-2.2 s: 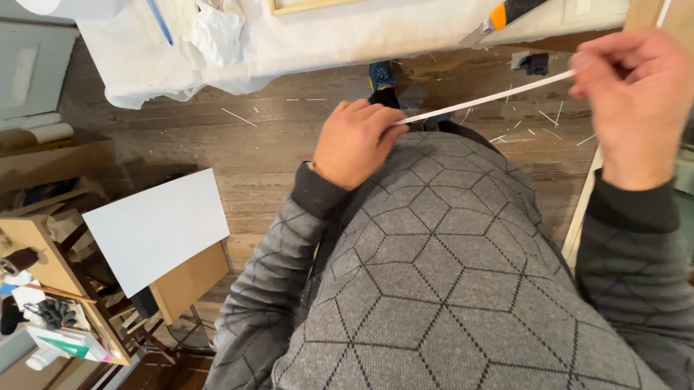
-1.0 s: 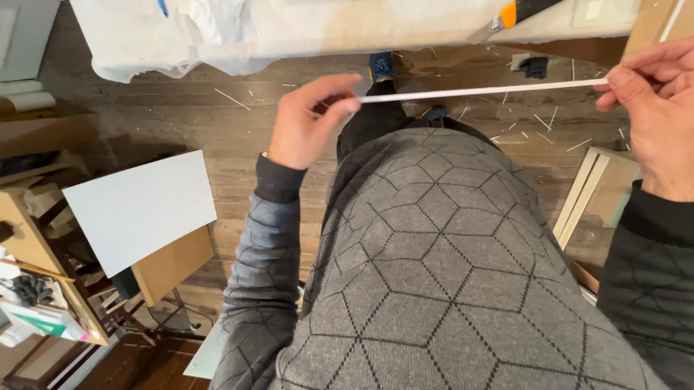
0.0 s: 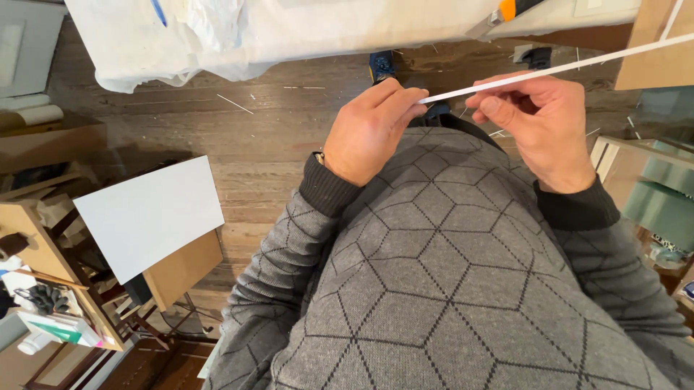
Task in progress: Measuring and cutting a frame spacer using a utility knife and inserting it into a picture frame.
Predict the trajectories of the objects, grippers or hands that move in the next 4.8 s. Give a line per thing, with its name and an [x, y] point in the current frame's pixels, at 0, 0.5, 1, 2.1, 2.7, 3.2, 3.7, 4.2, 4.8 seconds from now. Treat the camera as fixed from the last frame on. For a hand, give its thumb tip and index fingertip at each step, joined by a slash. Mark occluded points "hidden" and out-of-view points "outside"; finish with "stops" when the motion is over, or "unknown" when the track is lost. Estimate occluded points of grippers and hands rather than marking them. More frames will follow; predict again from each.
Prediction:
white spacer strip: [553, 70] [555, 71] [555, 65] [559, 60] [515, 61] [507, 5] outside outside outside
left hand: [422, 111]/[422, 93] [425, 114]/[425, 96] [426, 112]/[426, 93] [429, 114]/[429, 96] [391, 106]/[389, 95] [385, 12]/[385, 1] outside outside outside
right hand: [484, 101]/[479, 85] [482, 94]/[478, 87] [491, 93]/[483, 85] [464, 122]/[461, 82] [656, 42]/[622, 54] [622, 2]/outside outside outside outside

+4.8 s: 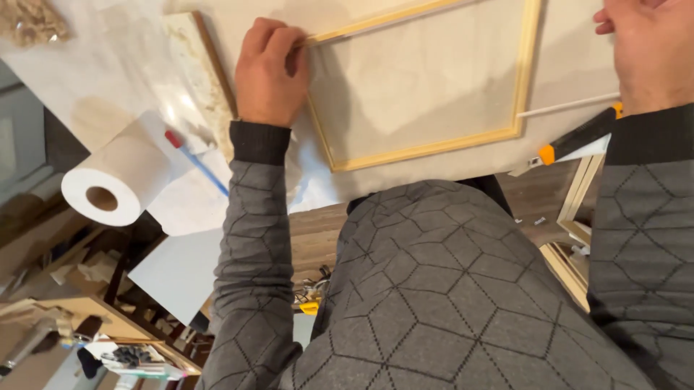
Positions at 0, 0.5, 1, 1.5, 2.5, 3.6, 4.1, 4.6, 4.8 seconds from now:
white spacer strip: [575, 104] [602, 109] [493, 175] [453, 140] [452, 142] [460, 149] [462, 153] [410, 169] [412, 170]
black and yellow utility knife: [575, 140] [575, 140] [575, 140] [575, 140] [575, 140] [558, 180] [553, 204] [510, 194] [507, 192]
left hand: [300, 48]/[300, 39] [318, 91]/[316, 81] [458, 200]/[467, 194] [319, 192]/[320, 185] [340, 186]/[336, 185] [483, 165]/[490, 157] [486, 170]/[497, 161] [508, 171]/[497, 169] [511, 171]/[502, 170]
right hand: [616, 2]/[607, 0] [597, 122]/[608, 105] [520, 197]/[527, 190] [599, 119]/[594, 110] [559, 131]/[561, 124] [556, 191]/[548, 180] [561, 196]/[570, 181] [497, 197]/[518, 187] [494, 196]/[518, 187]

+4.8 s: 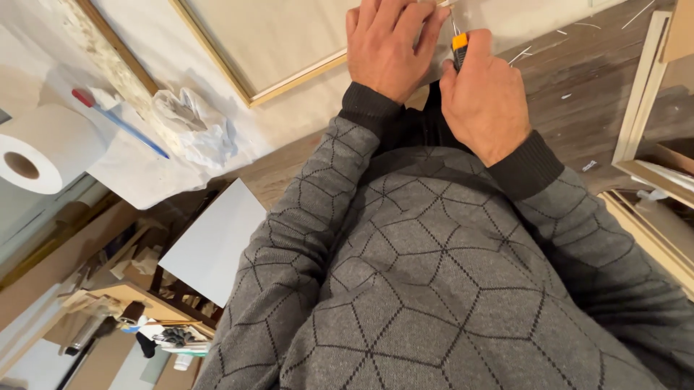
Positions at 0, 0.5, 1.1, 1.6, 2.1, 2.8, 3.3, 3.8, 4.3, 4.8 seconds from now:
white spacer strip: [338, 54] [341, 58] [343, 56] [341, 55] [341, 56] [343, 57] [341, 57] [342, 62] [369, 61] [401, 51]
black and yellow utility knife: [461, 54] [461, 51] [461, 50] [459, 53] [459, 53] [461, 45] [459, 52] [521, 35] [560, 11] outside
left hand: [445, 12]/[430, 10] [445, 13]/[435, 10] [444, 16]/[435, 11] [444, 12]/[435, 7] [444, 14]/[435, 6] [442, 20]/[433, 12] [442, 19]/[432, 13] [443, 22]/[431, 17] [418, 36]/[415, 26] [321, 119]/[305, 104]
right hand: [445, 64]/[473, 42] [447, 71]/[478, 50] [449, 70]/[479, 51] [447, 73]/[478, 53] [447, 74]/[476, 54] [450, 67]/[480, 47] [448, 73]/[479, 53] [506, 45]/[527, 18] [535, 28]/[552, 9] outside

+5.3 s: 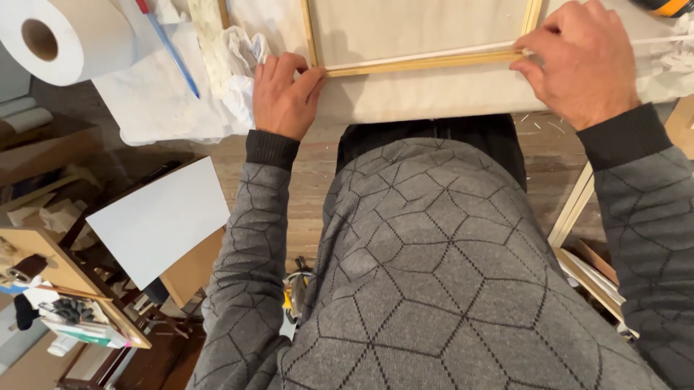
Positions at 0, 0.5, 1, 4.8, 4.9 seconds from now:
white spacer strip: [421, 55] [421, 52] [411, 54] [485, 31] [486, 31]
black and yellow utility knife: [664, 5] [664, 5] [664, 5] outside outside
left hand: [323, 79]/[320, 71] [323, 74]/[317, 69] [317, 63]/[311, 61] unknown
right hand: [519, 69]/[531, 53] [533, 50]/[541, 49] [511, 35]/[528, 37] outside/[690, 151] [690, 138]/[686, 150]

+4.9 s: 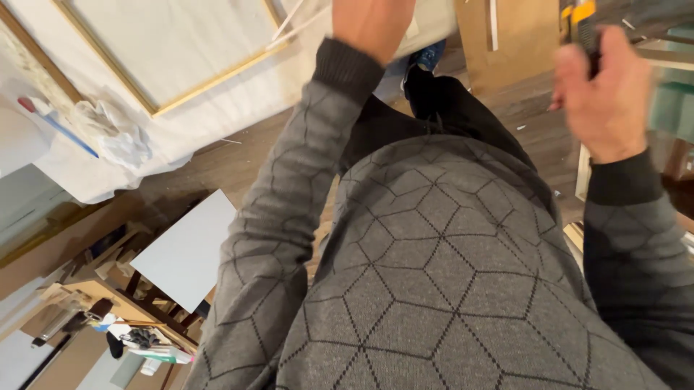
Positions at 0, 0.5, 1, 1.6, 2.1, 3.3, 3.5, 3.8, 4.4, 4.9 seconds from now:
white spacer strip: [314, 18] [368, 67] [351, 55] [456, 26] [460, 18] [410, 49] [408, 48] [411, 49] [408, 51] [436, 79]
black and yellow utility knife: [584, 30] [554, 15] [508, 51] [563, 49] [534, 54] [539, 54] [537, 52] [533, 53] [526, 54] [603, 47]
left hand: [409, 4]/outside [382, 60]/[412, 28] [374, 47]/[398, 15] [448, 40]/outside [453, 35]/outside [451, 35]/outside [450, 35]/outside [451, 35]/outside [448, 35]/outside [477, 61]/[503, 33]
right hand: [564, 47]/[576, 59] [550, 18]/[560, 13] [491, 38]/[484, 30] [548, 70]/[572, 37] [524, 77]/[542, 42] [526, 85]/[543, 39] [526, 84]/[541, 42] [522, 84]/[541, 53] [513, 81]/[538, 75] [556, 66]/[557, 63]

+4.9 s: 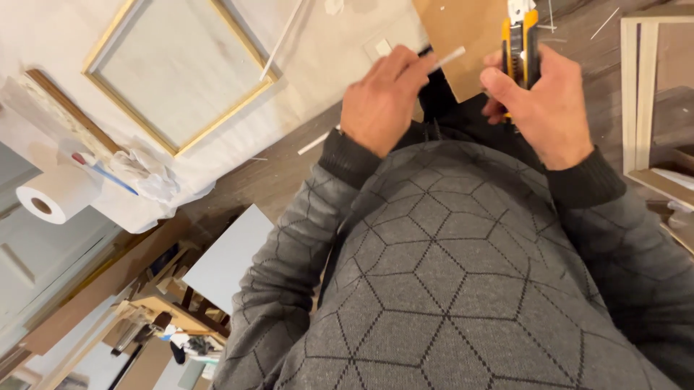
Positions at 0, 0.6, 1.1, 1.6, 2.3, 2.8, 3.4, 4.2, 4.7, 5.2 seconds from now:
white spacer strip: [382, 101] [362, 109] [353, 139] [321, 175] [248, 146] [259, 142] [241, 115] [215, 158] [214, 154] [204, 160]
black and yellow utility knife: [520, 52] [463, 50] [409, 83] [338, 90] [270, 93] [286, 86] [253, 35] [225, 91] [253, 116] [221, 130]
dark green swivel chair: hidden hidden [367, 244] [387, 257] [335, 220] hidden hidden hidden hidden hidden
left hand: [418, 78]/[432, 51] [304, 149]/[298, 148] [318, 207]/[315, 209] [378, 243]/[372, 235] [335, 175]/[333, 173] [319, 172]/[316, 169] [321, 171]/[316, 169] [223, 139]/[217, 122] [217, 131]/[217, 119] [210, 138]/[209, 129]
right hand: [488, 73]/[494, 67] [435, 64]/[436, 65] [389, 91]/[404, 97] [339, 122]/[342, 123] [267, 111]/[267, 107] [281, 102]/[284, 98] [253, 65]/[255, 65] [226, 119]/[224, 103] [242, 107]/[243, 99] [215, 128]/[216, 124]

